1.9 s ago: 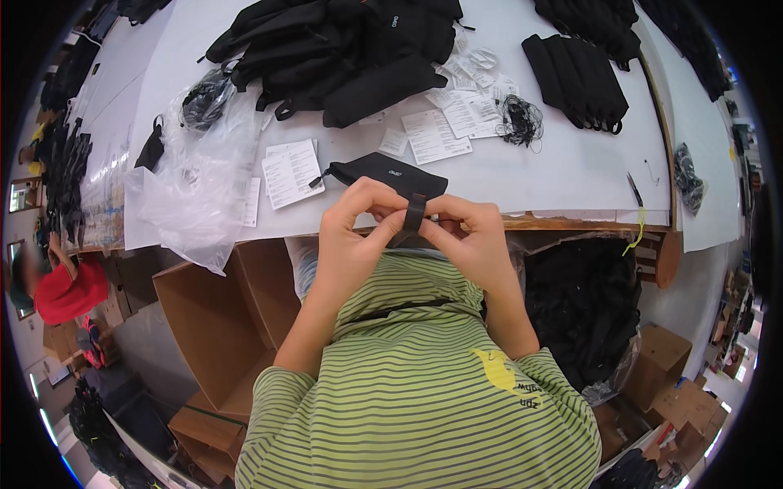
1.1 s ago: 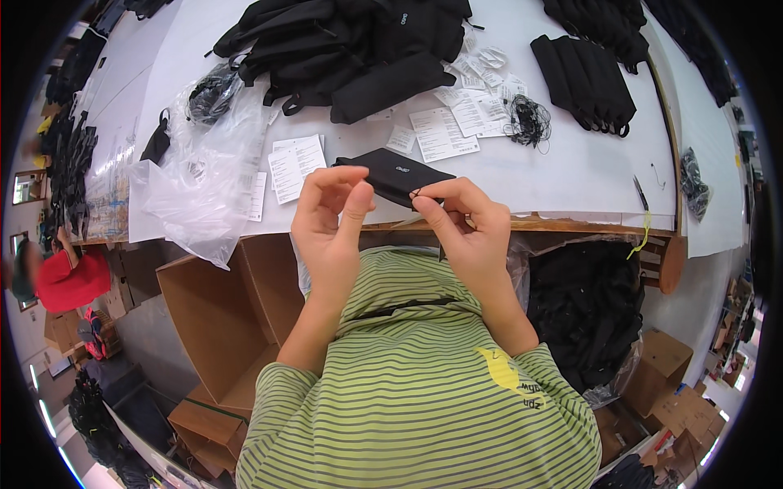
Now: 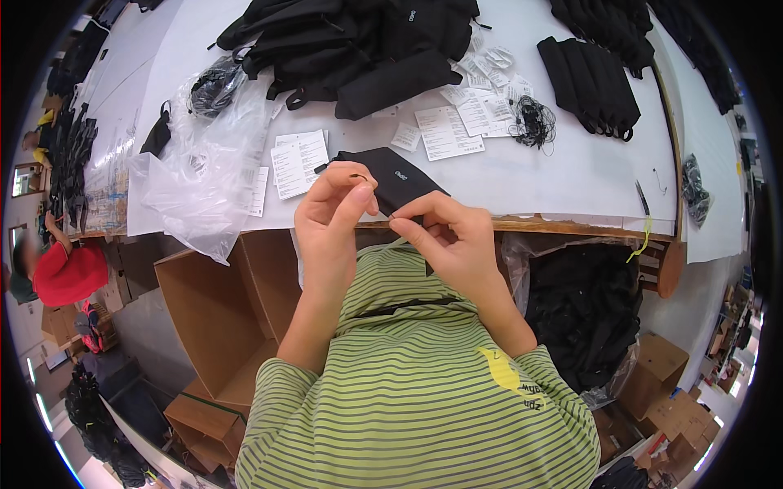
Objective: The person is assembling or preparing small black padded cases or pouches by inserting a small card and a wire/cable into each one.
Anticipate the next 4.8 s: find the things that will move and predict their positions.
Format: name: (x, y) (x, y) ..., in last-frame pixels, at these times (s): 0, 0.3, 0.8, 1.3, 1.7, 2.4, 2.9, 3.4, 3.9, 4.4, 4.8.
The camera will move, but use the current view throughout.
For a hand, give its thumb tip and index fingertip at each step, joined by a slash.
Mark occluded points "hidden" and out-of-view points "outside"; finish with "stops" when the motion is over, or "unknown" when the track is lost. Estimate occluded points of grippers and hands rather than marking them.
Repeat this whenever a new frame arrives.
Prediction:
black zippered pouch: (394, 180) (392, 184) (387, 181) (386, 180) (386, 178) (385, 180) (391, 195) (409, 171) (425, 138) (440, 137) (413, 157)
black and white hang tag with string: (431, 257) (431, 232) (440, 241) (432, 236) (420, 244) (416, 244) (445, 242) (475, 201) (491, 182) (487, 123) (465, 123)
left hand: (363, 190)/(369, 187) (332, 189)/(344, 192) (415, 224)/(411, 216) (418, 224)/(410, 219) (416, 222)/(413, 213) (424, 225)/(424, 213) (365, 207)/(361, 195) (395, 198)/(398, 181) (410, 159)/(415, 139) (418, 148)/(420, 135) (404, 172)/(397, 160)
right hand: (397, 222)/(405, 218) (460, 212)/(462, 197) (452, 204)/(456, 210) (443, 201)/(445, 211) (432, 198)/(435, 203) (436, 204)/(439, 206) (473, 177)/(463, 188) (521, 157)/(505, 161) (536, 173)/(524, 177) (484, 184)/(513, 152) (473, 179)/(483, 147)

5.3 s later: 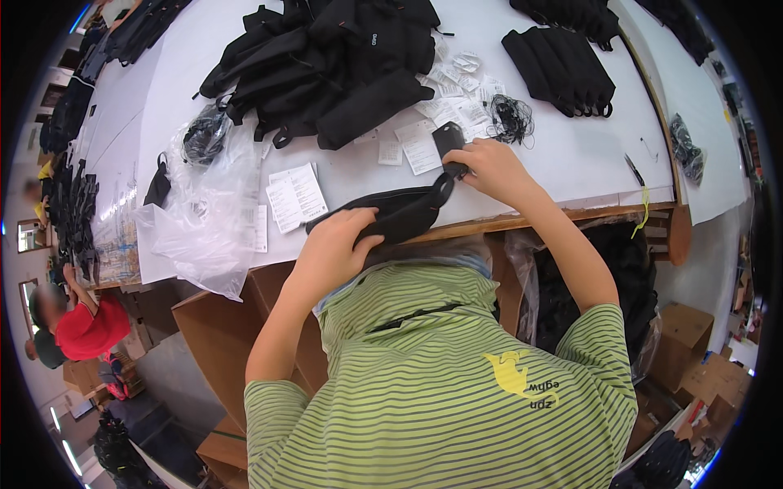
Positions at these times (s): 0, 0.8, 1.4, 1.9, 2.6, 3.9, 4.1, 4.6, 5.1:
black zippered pouch: (384, 216) (384, 250) (384, 245) (407, 251) (406, 246) (412, 260) (415, 261) (417, 255) (378, 217)
black and white hang tag with string: (449, 143) (488, 140) (485, 144) (384, 215) hidden hidden hidden hidden hidden
left hand: (378, 235)/(373, 219) (374, 272)/(373, 258) (367, 262)/(363, 246) (385, 270)/(386, 252) (392, 158)/(395, 132) (398, 276)/(407, 264) (400, 273)/(409, 265) (397, 258)/(387, 237) (326, 227)/(310, 202)
right hand: (469, 173)/(444, 156) (484, 161)/(486, 138) (480, 185)/(488, 136) (458, 246)/(405, 224) (461, 270)/(438, 271) (473, 261)/(460, 244) (465, 263)/(452, 251) (446, 269)/(449, 256) (435, 241)/(436, 234)

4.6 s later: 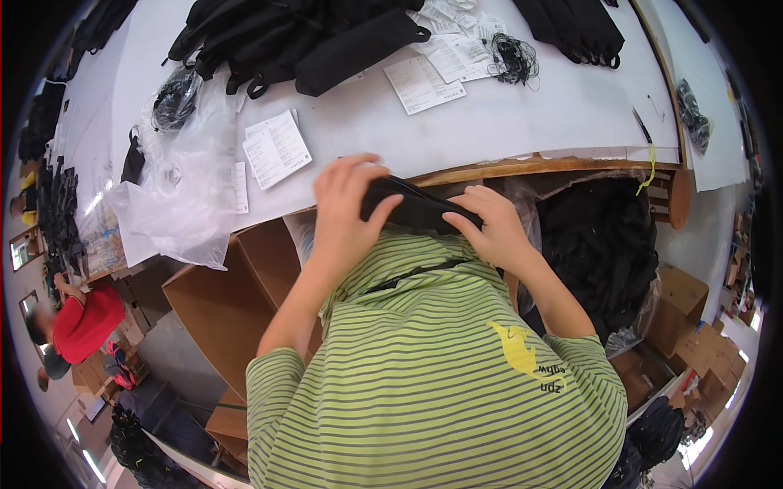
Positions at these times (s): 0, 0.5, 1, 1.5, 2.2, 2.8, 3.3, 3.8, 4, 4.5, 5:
black zippered pouch: (414, 205) (363, 164) (326, 153) (377, 171) (301, 131) (376, 131) (382, 133) (459, 114) (619, 38) (609, 27) (611, 18)
black and white hang tag: (278, 152) (278, 152) (278, 152) (278, 152) (278, 152) (278, 152) (278, 152) (278, 152) (278, 152) (278, 152) (250, 137)
left hand: (391, 209)/(379, 187) (308, 179)/(290, 154) (321, 153)/(322, 135) (373, 163)/(371, 147) (275, 135)/(294, 113) (332, 139)/(305, 115) (308, 140)/(300, 134) (357, 129)/(350, 118) (277, 146)/(249, 135) (265, 161)/(234, 156) (240, 153)/(236, 160)
right hand: (446, 220)/(449, 206) (435, 188)/(436, 181) (411, 163)/(387, 139) (418, 118)/(425, 112) (396, 170)/(405, 135) (438, 145)/(448, 118) (481, 134)/(481, 99) (509, 125)/(507, 106) (640, 73)/(632, 67) (624, 43)/(624, 53) (477, 51)/(482, 47)

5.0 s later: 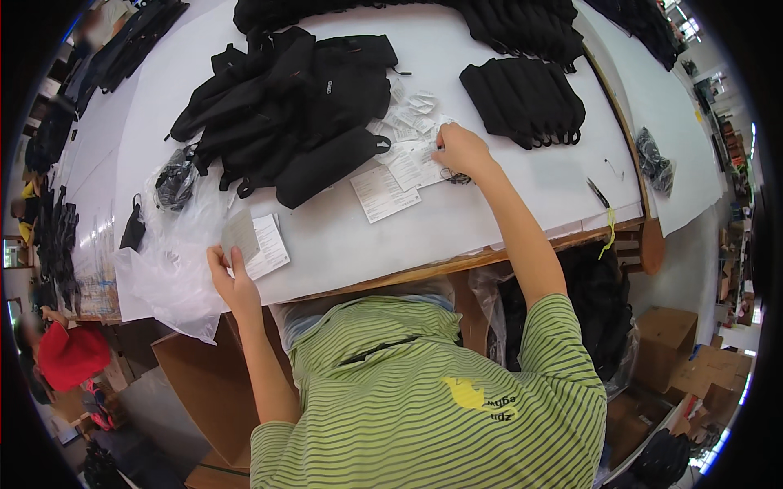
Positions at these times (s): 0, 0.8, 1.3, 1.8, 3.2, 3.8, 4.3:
black and white hang tag: (240, 236) (248, 256) (258, 267) (249, 267) (326, 272) (335, 280) (334, 283)
black tag string: hidden hidden (462, 121) hidden (465, 178) (351, 260) (353, 268)
left hand: (232, 248)/(229, 253) (232, 263)/(231, 267) (242, 265)/(240, 276) (260, 258)/(253, 259) (344, 275)/(319, 254) (340, 278)/(335, 273) (339, 278)/(333, 271)
right hand: (438, 151)/(442, 146) (455, 157)/(460, 153) (470, 118)/(474, 121) (514, 202)/(521, 196) (471, 164)/(475, 165) (356, 265)/(358, 259) (357, 270)/(359, 260)

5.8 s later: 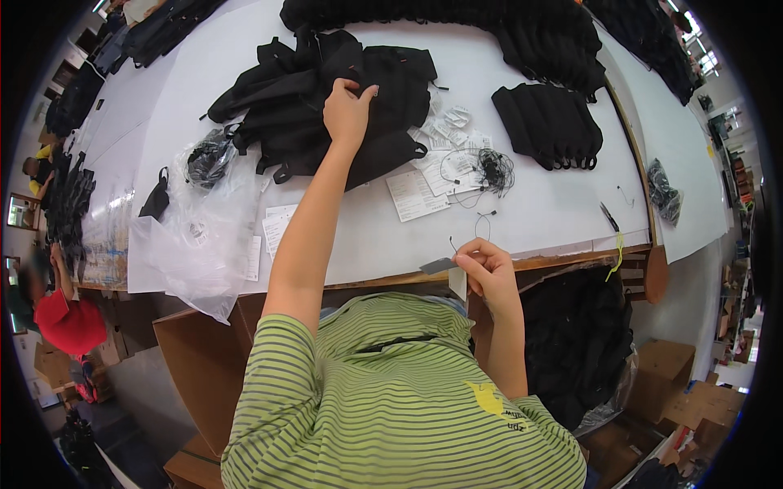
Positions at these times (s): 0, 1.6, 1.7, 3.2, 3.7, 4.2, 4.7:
black and white hang tag: (448, 271) (402, 220) (401, 222) hidden (423, 268) (425, 284) (428, 305)
black tag string: (454, 248) (403, 229) (402, 230) (395, 262) (399, 261) hidden hidden
black zippered pouch: (355, 88) (371, 188) (371, 188) (370, 201) (381, 193) (390, 200) (381, 236)
left hand: (376, 90)/(356, 89) (382, 243)/(379, 239) (384, 245)/(381, 241) (395, 279)/(390, 269) (363, 213)/(350, 197) (379, 245)/(372, 231) (356, 257)/(369, 247)
right hand: (456, 255)/(455, 257) (427, 232)/(429, 226) (427, 231)/(428, 225) (401, 259)/(393, 242) (417, 234)/(412, 226) (410, 217)/(401, 214) (411, 245)/(421, 244)

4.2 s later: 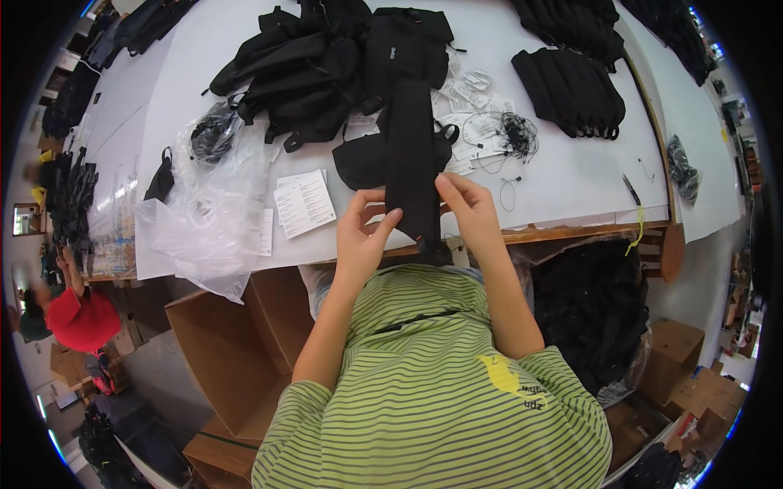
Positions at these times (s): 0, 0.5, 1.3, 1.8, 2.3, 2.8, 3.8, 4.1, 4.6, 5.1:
black and white hang tag: (450, 254) (456, 277) (460, 267) (459, 264) (463, 266) (462, 260) (463, 264) (454, 281) (530, 217) (526, 163)
black tag string: hidden hidden hidden hidden hidden hidden hidden (434, 253) (490, 191) (492, 208)
black zippered pouch: (411, 165) (405, 203) (400, 199) (399, 198) (397, 202) (402, 207) (385, 219) (382, 215) (384, 194) (405, 257)
left hand: (401, 213)/(393, 197) (378, 225)/(393, 214) (391, 223)/(403, 208) (393, 223)/(404, 206) (389, 225)/(397, 210) (396, 236)/(396, 217) (385, 244)/(380, 234) (378, 230)/(370, 218) (370, 212)/(360, 200) (380, 272)/(372, 257)
right hand: (435, 182)/(424, 180) (438, 211)/(448, 211) (433, 209)/(447, 210) (432, 206)/(443, 207) (425, 213)/(439, 213) (427, 200)/(438, 200) (417, 222)/(416, 194) (448, 301)/(441, 266) (525, 214)/(519, 215) (534, 158)/(525, 165)

